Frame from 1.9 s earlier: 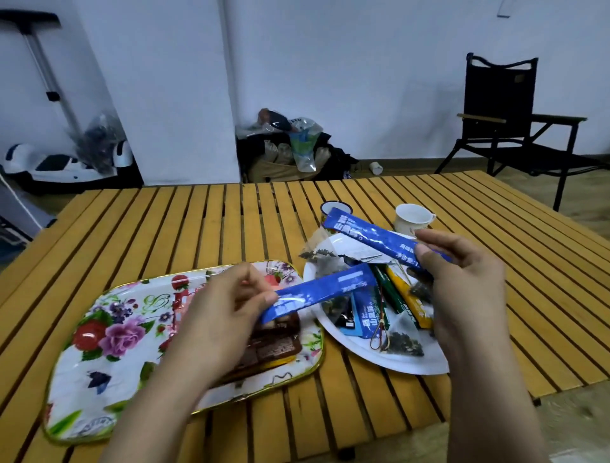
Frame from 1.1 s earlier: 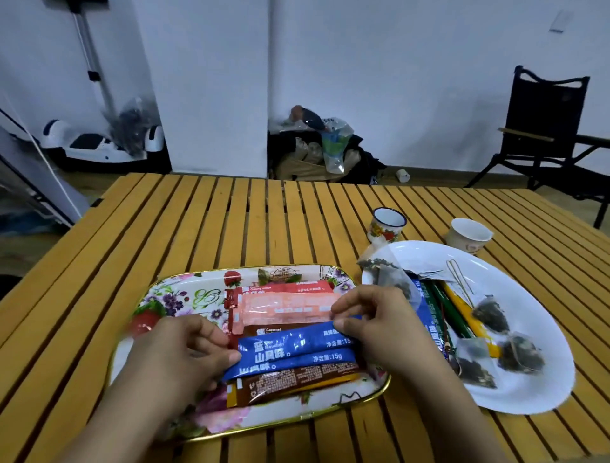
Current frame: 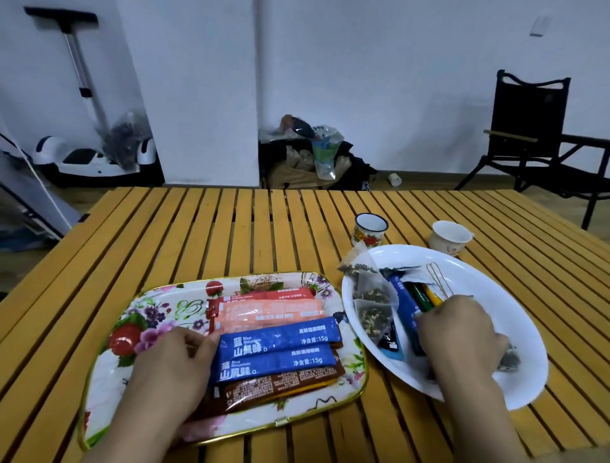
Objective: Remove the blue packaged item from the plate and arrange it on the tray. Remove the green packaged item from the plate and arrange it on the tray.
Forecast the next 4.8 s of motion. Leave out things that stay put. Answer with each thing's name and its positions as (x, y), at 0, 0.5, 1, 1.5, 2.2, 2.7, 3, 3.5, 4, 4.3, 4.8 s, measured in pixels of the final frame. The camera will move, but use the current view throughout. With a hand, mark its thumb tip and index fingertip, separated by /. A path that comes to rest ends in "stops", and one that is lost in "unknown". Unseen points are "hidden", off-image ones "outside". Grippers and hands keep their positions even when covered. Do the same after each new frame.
dark blue coffee stick packet: (407, 305) (351, 286) (287, 365) (286, 380) (240, 392) stops
light blue stick packet: (394, 346) (394, 346) (394, 346) (394, 346) (394, 346) (432, 268) (304, 286) (263, 334) (259, 350) stops
left hand: (221, 322)/(215, 340) (216, 296)/(219, 294) (259, 342)/(245, 293) (285, 386)/(273, 320) (342, 340)/(351, 337) (331, 307)/(337, 296) (272, 275)/(267, 258) (237, 318)/(233, 323) (246, 324)/(247, 298) (334, 312)/(355, 301) (400, 327)/(395, 326)
right hand: (427, 313)/(437, 319) (386, 275)/(385, 282) (295, 343)/(306, 351) (301, 382)/(313, 338) (393, 338)/(409, 337) (469, 260)/(466, 261) (354, 272)/(354, 275) (308, 308)/(310, 308) (306, 315)/(304, 290) (435, 307)/(421, 290) (437, 331)/(436, 319)

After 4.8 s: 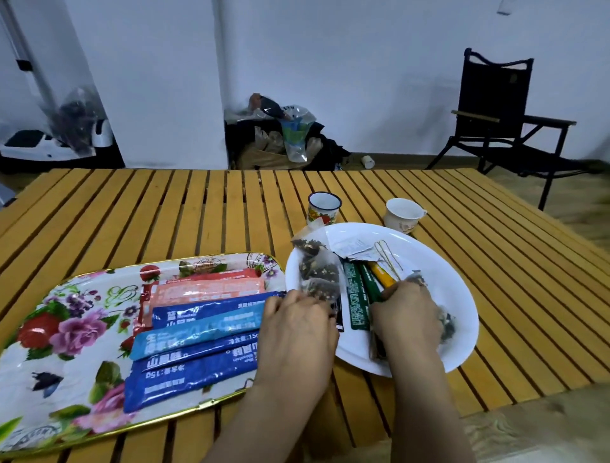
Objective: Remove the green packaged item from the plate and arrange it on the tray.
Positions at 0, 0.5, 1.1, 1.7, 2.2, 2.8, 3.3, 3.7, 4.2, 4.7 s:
yellow stick packet: (383, 277) (392, 284) (393, 278) (303, 254) (185, 289) (206, 284) (197, 285) stops
dark green stick packet: (372, 285) (372, 285) (372, 285) (372, 285) (372, 285) (372, 285) (372, 285) (372, 285) (375, 286) (396, 272)
left hand: (336, 304)/(335, 303) (343, 307)/(346, 295) (366, 310)/(357, 308) (267, 248)/(277, 246) (169, 274)/(166, 274) (186, 270)/(190, 249) (322, 299)/(332, 295) (344, 304)/(343, 292) (364, 305)/(334, 298) (369, 308)/(331, 298)
right hand: (380, 306)/(382, 295) (397, 305)/(410, 291) (413, 285)/(416, 270) (347, 235)/(345, 211) (237, 274)/(237, 257) (235, 271)/(240, 245) (363, 315)/(360, 302) (387, 306)/(380, 297) (397, 304)/(398, 300) (413, 277)/(414, 268)

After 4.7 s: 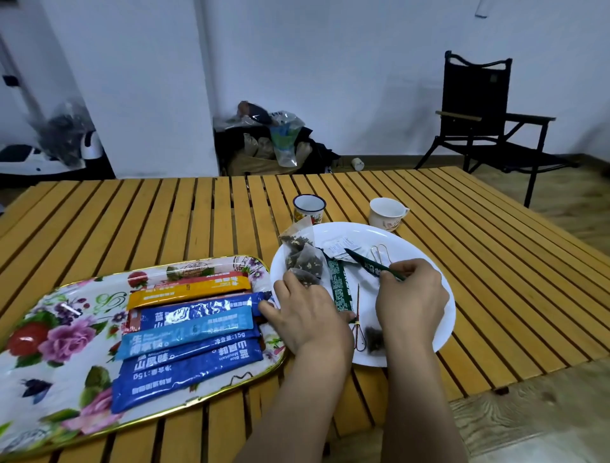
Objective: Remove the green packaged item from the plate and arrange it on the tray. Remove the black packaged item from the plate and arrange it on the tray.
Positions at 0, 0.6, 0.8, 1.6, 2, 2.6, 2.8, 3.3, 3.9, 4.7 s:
dark green stick packet: (374, 266) (380, 270) (377, 262) (349, 239) (232, 247) (194, 302) (196, 306) (193, 309) (199, 306) (199, 306)
dark green stick packet: (339, 286) (335, 266) (337, 273) (275, 271) (153, 292) (170, 296) (193, 289) (188, 293) (192, 289) (192, 289)
black stick packet: (314, 308) (314, 308) (314, 308) (314, 308) (314, 308) (314, 308) (314, 308) (314, 308) (313, 296) (340, 277)
left hand: (352, 303)/(316, 295) (342, 291)/(334, 291) (351, 298)/(322, 286) (259, 280)/(253, 275) (121, 284)/(125, 279) (132, 279)/(138, 269) (153, 284)/(141, 264) (160, 290)/(150, 272) (163, 282)/(177, 276) (149, 286)/(132, 274)
right hand: (392, 272)/(393, 263) (392, 270)/(390, 265) (397, 270)/(390, 265) (367, 257)/(383, 246) (266, 253)/(265, 242) (228, 275)/(220, 266) (221, 280)/(217, 261) (213, 283)/(216, 260) (290, 299)/(315, 306) (341, 273)/(347, 267)

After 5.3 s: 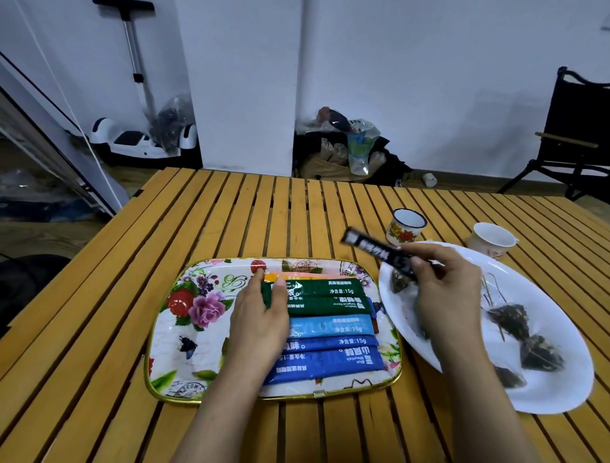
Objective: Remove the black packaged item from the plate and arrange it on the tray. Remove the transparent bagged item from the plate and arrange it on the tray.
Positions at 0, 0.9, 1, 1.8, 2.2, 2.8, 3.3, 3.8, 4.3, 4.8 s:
black stick packet: (383, 252) (306, 268) stops
bunch of translucent pyramid tea bags: (400, 281) (400, 281) (400, 281) (400, 281) (400, 281) (431, 284) (426, 295) (402, 282) (224, 283) (223, 345)
bunch of translucent pyramid tea bags: (520, 348) (520, 348) (520, 348) (520, 348) (505, 350) (522, 327) (512, 320) (508, 321) (368, 266) (300, 274)
left hand: (280, 274)/(262, 260) (293, 275)/(287, 251) (294, 276)/(287, 251) (344, 295)/(353, 289) (365, 302)/(377, 299) (431, 295)/(454, 248) (423, 297)/(432, 293) (406, 285)/(419, 270) (224, 288)/(221, 260) (215, 347)/(225, 315)
right hand: (417, 258)/(401, 244) (341, 265)/(328, 258) (335, 265)/(323, 257) (430, 320)/(421, 309) (487, 351)/(492, 343) (529, 326)/(511, 318) (509, 328)/(521, 309) (512, 336)/(501, 330) (362, 271)/(358, 246) (306, 278)/(297, 256)

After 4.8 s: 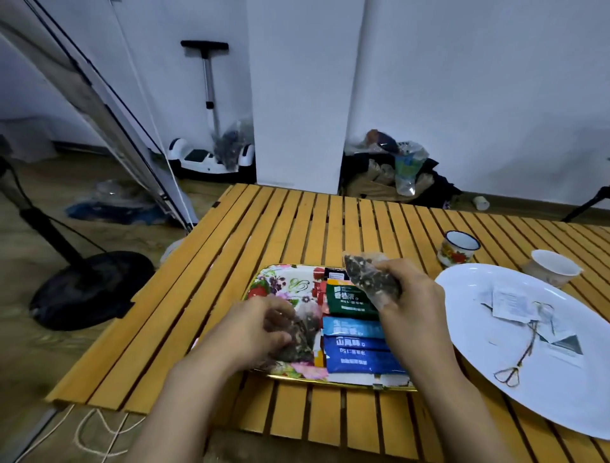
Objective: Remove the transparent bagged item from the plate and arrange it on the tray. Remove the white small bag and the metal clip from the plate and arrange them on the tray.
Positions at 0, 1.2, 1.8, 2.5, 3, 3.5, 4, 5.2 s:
bunch of translucent pyramid tea bags: (291, 336) (278, 332) (293, 321) (275, 324) (282, 328) (278, 330) (273, 339) (273, 339)
bunch of translucent pyramid tea bags: (372, 278) (304, 332) (306, 331) (300, 336) (301, 339) (300, 341) hidden (301, 327)
left hand: (290, 335)/(297, 310) (282, 340)/(276, 326) (301, 350)/(302, 285) (283, 345)/(290, 300) (291, 340)/(291, 313) (288, 347)/(288, 308) (370, 298)/(375, 300) (507, 364)/(506, 369)
right hand: (372, 283)/(365, 264) (317, 328)/(300, 295) (314, 337)/(310, 293) (310, 324)/(309, 320) (305, 329)/(304, 328) (306, 319)/(306, 318) (451, 330)/(442, 335) (578, 373)/(562, 352)

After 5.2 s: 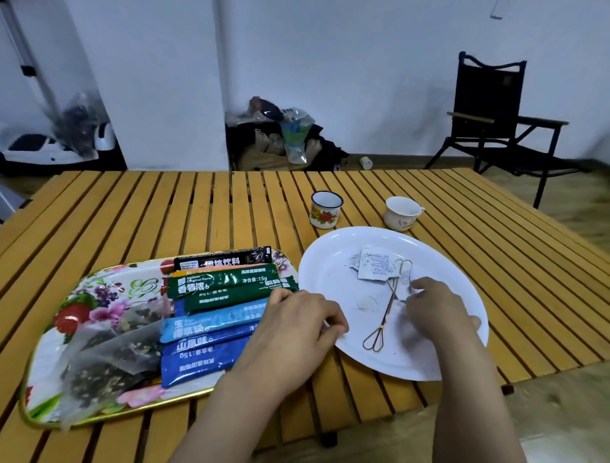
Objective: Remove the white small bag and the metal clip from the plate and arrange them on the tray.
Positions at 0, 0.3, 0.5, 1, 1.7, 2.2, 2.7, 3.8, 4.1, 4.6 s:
small white sachets: (376, 264) (376, 264) (382, 266) (374, 264) (355, 278) (352, 279) (349, 273) (354, 280) (368, 280) (366, 280)
small white and green sachets: (404, 286) (400, 304) (396, 305) (406, 300) (405, 307) (402, 284) (371, 294) stops
left hand: (350, 316)/(353, 320) (371, 261)/(368, 252) (387, 267)/(367, 241) (374, 272)/(360, 261) (351, 275)/(349, 268) (341, 285)/(340, 267) (359, 306)/(347, 279) (363, 303)/(360, 283) (366, 303)/(365, 277) (364, 302)/(368, 278)
right hand: (416, 302)/(406, 286) (410, 300)/(417, 297) (410, 305)/(420, 302) (428, 308)/(425, 305) (416, 310)/(418, 303) (412, 288)/(415, 282) (381, 297)/(384, 287) (369, 273)/(366, 270) (394, 275)/(388, 276) (401, 300)/(391, 298)

